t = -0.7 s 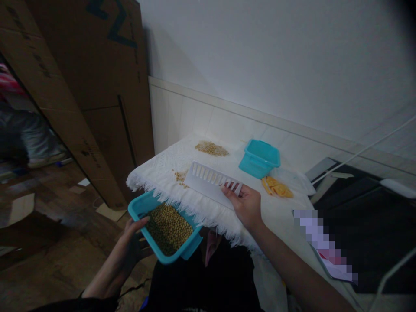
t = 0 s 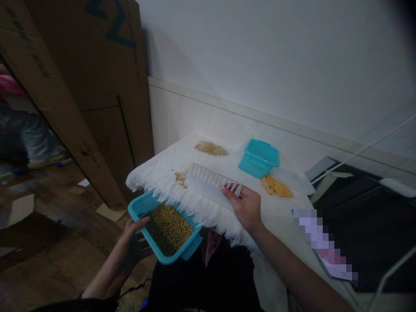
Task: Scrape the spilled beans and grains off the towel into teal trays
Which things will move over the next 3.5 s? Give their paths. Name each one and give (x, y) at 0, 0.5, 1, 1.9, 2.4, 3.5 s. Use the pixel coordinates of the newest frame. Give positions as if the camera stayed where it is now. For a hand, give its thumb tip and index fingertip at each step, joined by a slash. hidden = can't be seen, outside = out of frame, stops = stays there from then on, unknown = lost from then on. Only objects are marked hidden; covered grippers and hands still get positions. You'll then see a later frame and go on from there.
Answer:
white slotted plastic scraper: (213, 186) (209, 185) (211, 188) (212, 185) (210, 185) (199, 185)
loose soybeans: (181, 179) (179, 180) (180, 180) (180, 177) (179, 178) (177, 188)
right hand: (221, 187)/(221, 189) (217, 189)/(217, 191) (220, 193)/(219, 195) (219, 187)/(219, 191) (217, 187)/(218, 193) (208, 189)/(207, 194)

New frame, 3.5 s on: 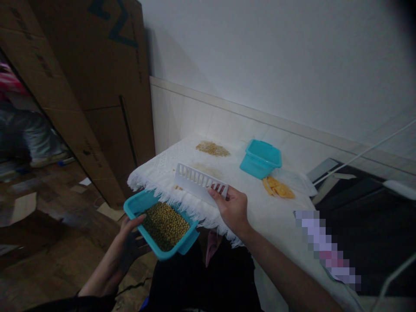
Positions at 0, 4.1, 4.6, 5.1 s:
white slotted plastic scraper: (200, 185) (226, 180) (224, 180) (221, 182)
loose soybeans: (177, 187) (187, 178) stops
right hand: (209, 189)/(208, 194) (233, 179)/(235, 181) (230, 179)/(231, 179) (228, 182)/(231, 182)

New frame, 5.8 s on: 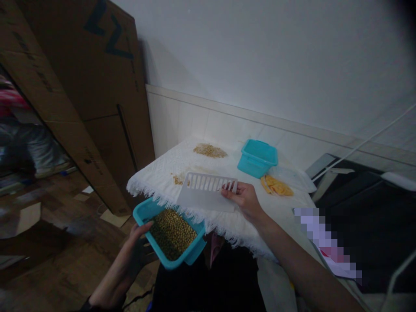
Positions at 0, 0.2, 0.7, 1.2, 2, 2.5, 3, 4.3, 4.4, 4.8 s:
white slotted plastic scraper: (208, 192) (216, 179) (215, 181) (217, 183) (215, 185) (209, 186) (213, 182) (200, 183) (197, 183) (196, 183)
loose soybeans: (177, 180) (182, 181) (182, 182) (182, 182) (181, 183) (179, 184) (180, 183) (176, 189) stops
right hand: (218, 189)/(221, 190) (222, 179)/(224, 181) (221, 181)/(224, 182) (223, 182)/(226, 183) (222, 186)/(224, 184) (216, 188)/(219, 187) (219, 183)/(222, 183) (204, 185)/(208, 183) stops

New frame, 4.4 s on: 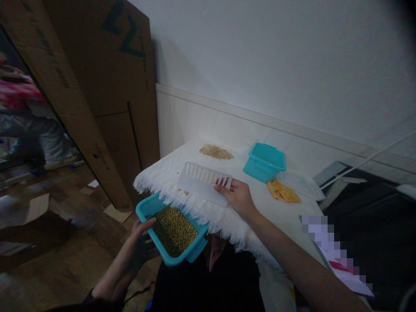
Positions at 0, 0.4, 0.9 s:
white slotted plastic scraper: (204, 184) (203, 184) (211, 178)
loose soybeans: (183, 191) (182, 191) (184, 181)

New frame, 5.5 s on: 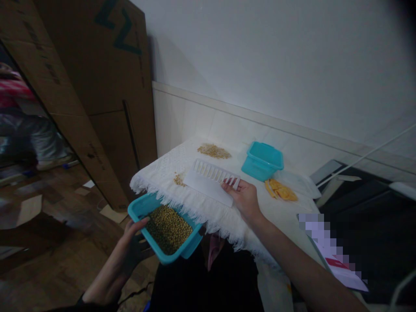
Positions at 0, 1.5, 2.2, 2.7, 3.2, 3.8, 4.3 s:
white slotted plastic scraper: (211, 182) (204, 181) (199, 181) (197, 180) (205, 177) (203, 181) (202, 183)
loose soybeans: (179, 180) (177, 183) (177, 189) (177, 185) (178, 180) (175, 184) (173, 185)
right hand: (217, 183)/(220, 183) (210, 182)/(214, 181) (205, 183)/(209, 183) (204, 180)/(207, 181) (210, 177)/(212, 179) (209, 182)/(211, 182) (208, 183)/(211, 183)

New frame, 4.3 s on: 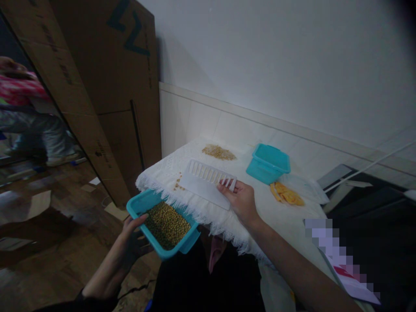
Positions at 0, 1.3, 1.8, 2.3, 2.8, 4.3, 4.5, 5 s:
white slotted plastic scraper: (207, 184) (205, 183) (199, 185) (196, 184) (216, 176) (195, 168) (194, 171) (214, 181)
loose soybeans: (178, 185) (177, 185) (174, 188) (178, 181) (182, 174) (181, 180) (180, 181) (180, 183)
right hand: (214, 185)/(216, 185) (211, 183)/(213, 184) (206, 184)/(206, 185) (203, 184)/(205, 184) (221, 174)/(224, 175) (201, 170)/(203, 171) (198, 172)/(200, 173) (218, 182)/(220, 183)

